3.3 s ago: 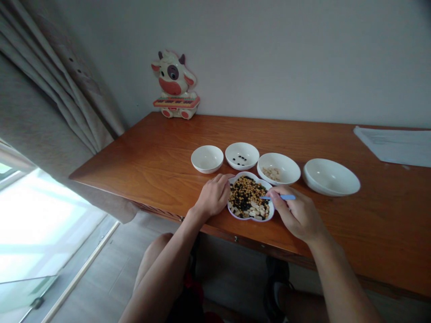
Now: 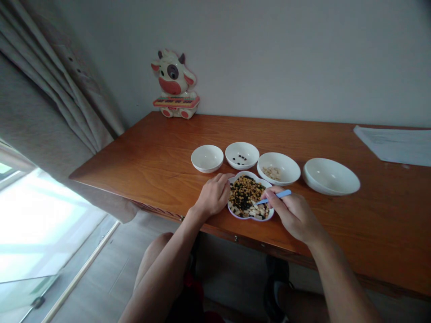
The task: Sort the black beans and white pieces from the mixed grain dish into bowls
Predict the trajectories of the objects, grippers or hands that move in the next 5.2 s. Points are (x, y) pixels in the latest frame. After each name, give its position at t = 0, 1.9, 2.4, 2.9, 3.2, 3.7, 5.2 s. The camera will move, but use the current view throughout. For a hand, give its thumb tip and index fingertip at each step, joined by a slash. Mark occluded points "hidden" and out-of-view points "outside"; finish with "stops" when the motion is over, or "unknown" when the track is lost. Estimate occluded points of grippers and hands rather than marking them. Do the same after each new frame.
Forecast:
small light blue plastic spoon: (272, 198) hidden (301, 181) (289, 188) (282, 193) (272, 198) (305, 182)

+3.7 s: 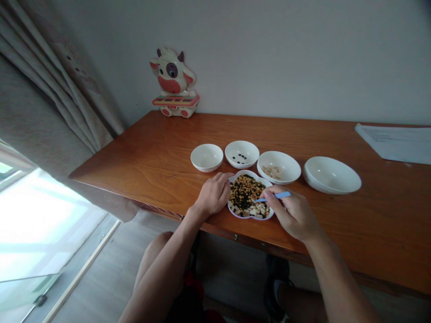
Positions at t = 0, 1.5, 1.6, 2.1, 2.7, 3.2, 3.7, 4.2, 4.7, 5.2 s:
small light blue plastic spoon: (272, 197) (305, 181) (305, 180) (306, 177) (297, 180) (285, 189) (274, 196) (273, 194) (274, 193) (314, 180)
right hand: (265, 195)/(262, 199) (303, 174)/(295, 171) (304, 173)/(294, 173) (294, 174)/(293, 172) (289, 176)/(284, 179) (282, 183)/(273, 190) (267, 194)/(267, 203) (268, 191)/(263, 197) (269, 191)/(263, 193) (319, 174)/(299, 178)

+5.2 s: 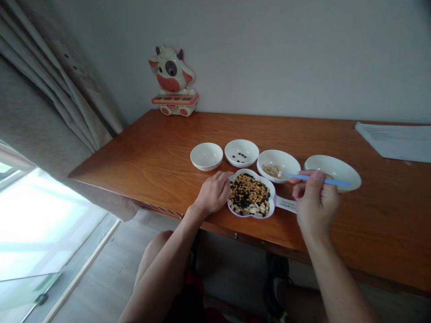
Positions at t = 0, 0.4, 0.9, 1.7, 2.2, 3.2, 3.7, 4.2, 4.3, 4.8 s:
small light blue plastic spoon: (314, 179) (311, 179) (292, 185) (272, 192) (288, 184) (323, 178) (319, 176) (268, 179) (263, 179) (257, 180)
left hand: (229, 181)/(235, 176) (229, 181)/(235, 176) (229, 181)/(235, 177) (229, 182)/(235, 176) (229, 181)/(235, 176) (230, 181)/(235, 177) (230, 181)/(235, 177) (226, 179)/(230, 179) (225, 179)/(226, 186) (226, 179)/(225, 187)
right hand: (319, 172)/(299, 176) (316, 172)/(296, 175) (291, 177)/(278, 186) (266, 192)/(260, 193) (285, 179)/(276, 179) (330, 169)/(312, 172) (318, 169)/(301, 169) (265, 179)/(257, 173) (260, 181)/(252, 173) (253, 181)/(249, 179)

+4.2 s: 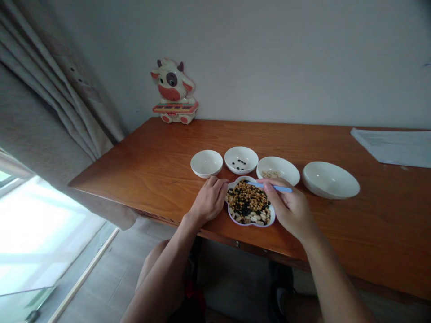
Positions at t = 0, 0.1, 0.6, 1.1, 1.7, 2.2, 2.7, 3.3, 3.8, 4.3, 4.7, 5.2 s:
small light blue plastic spoon: (268, 187) (263, 187) (258, 188) (256, 190) (255, 191) (273, 184) (294, 182) (292, 181) (288, 182) stops
left hand: (227, 186)/(231, 187) (226, 187)/(227, 193) stops
right hand: (266, 187)/(257, 181) (261, 189)/(253, 181) (254, 189)/(250, 186) (251, 191)/(247, 188) (252, 192)/(247, 189) (271, 184)/(266, 180) (291, 176)/(286, 176) (287, 177)/(284, 176) (284, 180)/(281, 178) (283, 179)/(282, 176) (284, 179)/(282, 175) (280, 182)/(277, 175)

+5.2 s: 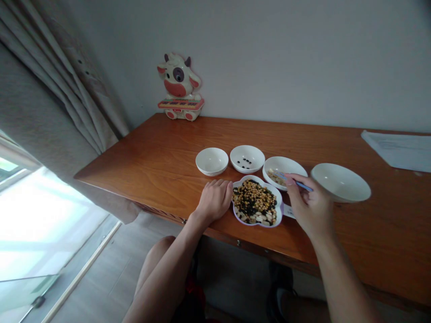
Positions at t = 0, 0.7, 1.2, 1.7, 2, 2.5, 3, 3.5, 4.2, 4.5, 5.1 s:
small light blue plastic spoon: (295, 182) (287, 185) (294, 184) (297, 181) (273, 187) (253, 192) (253, 194) stops
right hand: (288, 182)/(284, 175) (284, 186)/(277, 183) (286, 182)/(282, 179) (290, 181)/(288, 175) (271, 188)/(265, 182) (250, 196)/(244, 190) (251, 197)/(243, 191) (253, 196)/(248, 190) (252, 198)/(245, 192) stops

